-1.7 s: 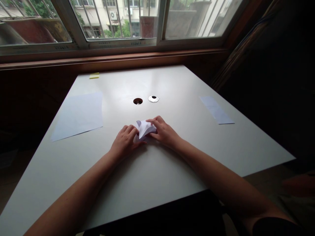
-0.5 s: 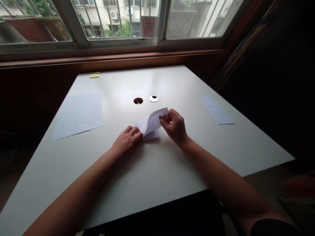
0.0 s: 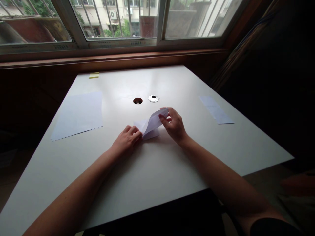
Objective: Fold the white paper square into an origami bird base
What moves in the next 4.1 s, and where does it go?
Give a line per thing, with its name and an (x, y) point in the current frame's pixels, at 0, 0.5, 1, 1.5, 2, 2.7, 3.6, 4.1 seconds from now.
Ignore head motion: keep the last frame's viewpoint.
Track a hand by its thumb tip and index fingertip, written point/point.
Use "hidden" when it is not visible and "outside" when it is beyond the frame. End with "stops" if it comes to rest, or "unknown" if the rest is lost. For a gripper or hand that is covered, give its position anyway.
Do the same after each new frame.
folded white origami paper: (151, 126) (152, 128) (150, 131) (147, 137) (145, 141) (148, 141) (144, 140) (144, 140)
left hand: (142, 139)/(141, 139) (142, 143)/(142, 143) (142, 144)/(142, 144) (139, 134)/(138, 130) (136, 133)/(140, 131) (138, 137)/(142, 129) (132, 139)/(143, 130) (133, 138)/(142, 130)
right hand: (160, 115)/(161, 111) (161, 116)/(156, 117) (153, 124)/(149, 120) (151, 130)/(145, 126) (149, 137)/(144, 126) (150, 133)/(147, 129) (153, 134)/(149, 135) (152, 135)/(147, 133)

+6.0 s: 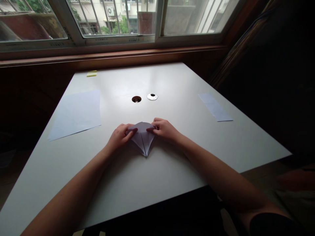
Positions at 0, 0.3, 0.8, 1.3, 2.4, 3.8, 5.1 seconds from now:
folded white origami paper: (143, 137) (142, 138) (141, 136) (139, 136) (143, 128) (147, 129) (144, 126)
left hand: (136, 130)/(137, 129) (137, 129)/(137, 123) (135, 128)/(134, 121) (136, 132)/(130, 117) (140, 137)/(134, 121) (139, 136)/(140, 136) (136, 134)/(136, 134)
right hand: (148, 130)/(151, 132) (147, 130)/(149, 132) (152, 138)/(148, 131) (151, 135)/(147, 134) (155, 129)/(151, 122) (155, 130)/(149, 115) (151, 131)/(151, 131)

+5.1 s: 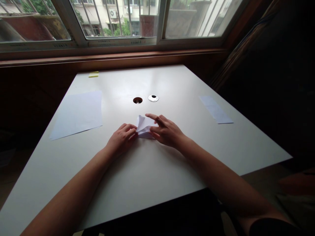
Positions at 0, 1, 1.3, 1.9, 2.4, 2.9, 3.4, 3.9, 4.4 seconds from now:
folded white origami paper: (145, 127) (148, 125) (149, 124) (149, 125) (148, 126) (148, 126) (148, 126) (149, 124) (152, 121)
left hand: (137, 135)/(137, 135) (138, 136)/(143, 134) (139, 137)/(143, 134) (142, 137)/(142, 136) (143, 136)/(144, 132) (143, 135)/(140, 132) (143, 135)/(141, 132) (142, 136)/(146, 134) (145, 141)/(151, 135)
right hand: (152, 132)/(152, 132) (156, 123)/(154, 119) (159, 119)/(157, 116) (154, 123)/(150, 120) (152, 126)/(148, 120) (150, 136)/(146, 123) (148, 132)/(145, 116) (149, 130)/(150, 111) (155, 126)/(156, 107)

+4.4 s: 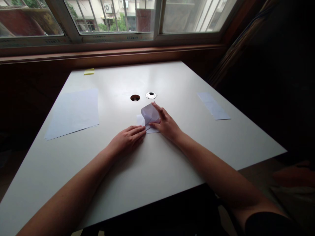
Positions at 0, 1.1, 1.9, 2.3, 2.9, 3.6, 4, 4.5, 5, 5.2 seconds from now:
folded white origami paper: (149, 118) (147, 117) (146, 116) (146, 118) (145, 121) (145, 124) (147, 124) (147, 125) (148, 127) (147, 128)
left hand: (142, 139)/(148, 133) (141, 137)/(147, 132) (141, 137)/(147, 132) (139, 138)/(147, 133) (140, 134)/(142, 131) (143, 138)/(142, 131) (142, 137)/(145, 127) (143, 139)/(147, 129) (140, 135)/(141, 134) (138, 130)/(138, 123)
right hand: (152, 123)/(153, 104) (152, 120)/(152, 109) (153, 118)/(156, 119) (156, 118)/(155, 119) (151, 122)/(153, 121) (147, 127)/(154, 125) (148, 127)/(149, 123) (148, 124)/(150, 122) (147, 129)/(147, 116) (147, 130)/(146, 115)

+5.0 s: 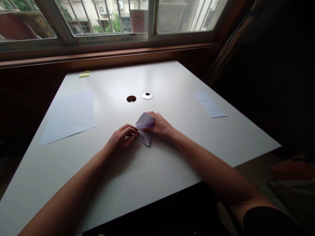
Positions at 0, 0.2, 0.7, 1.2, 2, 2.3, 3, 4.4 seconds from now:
folded white origami paper: (144, 128) (143, 129) (143, 132) (143, 131) (140, 134) (139, 134) (138, 136) (144, 120)
left hand: (136, 136)/(138, 135) (134, 131)/(134, 124) (136, 134)/(135, 135) (134, 132)/(136, 124) (131, 129)/(134, 120) (131, 128)/(133, 120) (130, 128)/(131, 126) (134, 130)/(132, 120)
right hand: (144, 130)/(143, 116) (143, 130)/(142, 116) (143, 136)/(141, 110) (142, 136)/(139, 130) (142, 138)/(135, 126) (142, 138)/(133, 125) (141, 141)/(132, 132) (145, 123)/(146, 122)

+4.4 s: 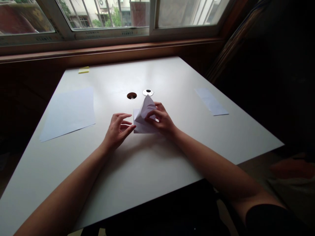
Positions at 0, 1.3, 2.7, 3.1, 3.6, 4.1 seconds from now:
folded white origami paper: (145, 117) (134, 115) (134, 113) (135, 113) (137, 114) (139, 112)
left hand: (135, 127)/(132, 117) (124, 124)/(124, 117) (123, 125)/(126, 118) (122, 124)/(125, 117) (131, 129)/(134, 120) (135, 130)/(135, 122)
right hand: (146, 120)/(147, 119) (155, 118)/(155, 112) (142, 126)/(140, 115) (142, 127)/(150, 104) (141, 127)/(141, 109) (140, 128)/(138, 112)

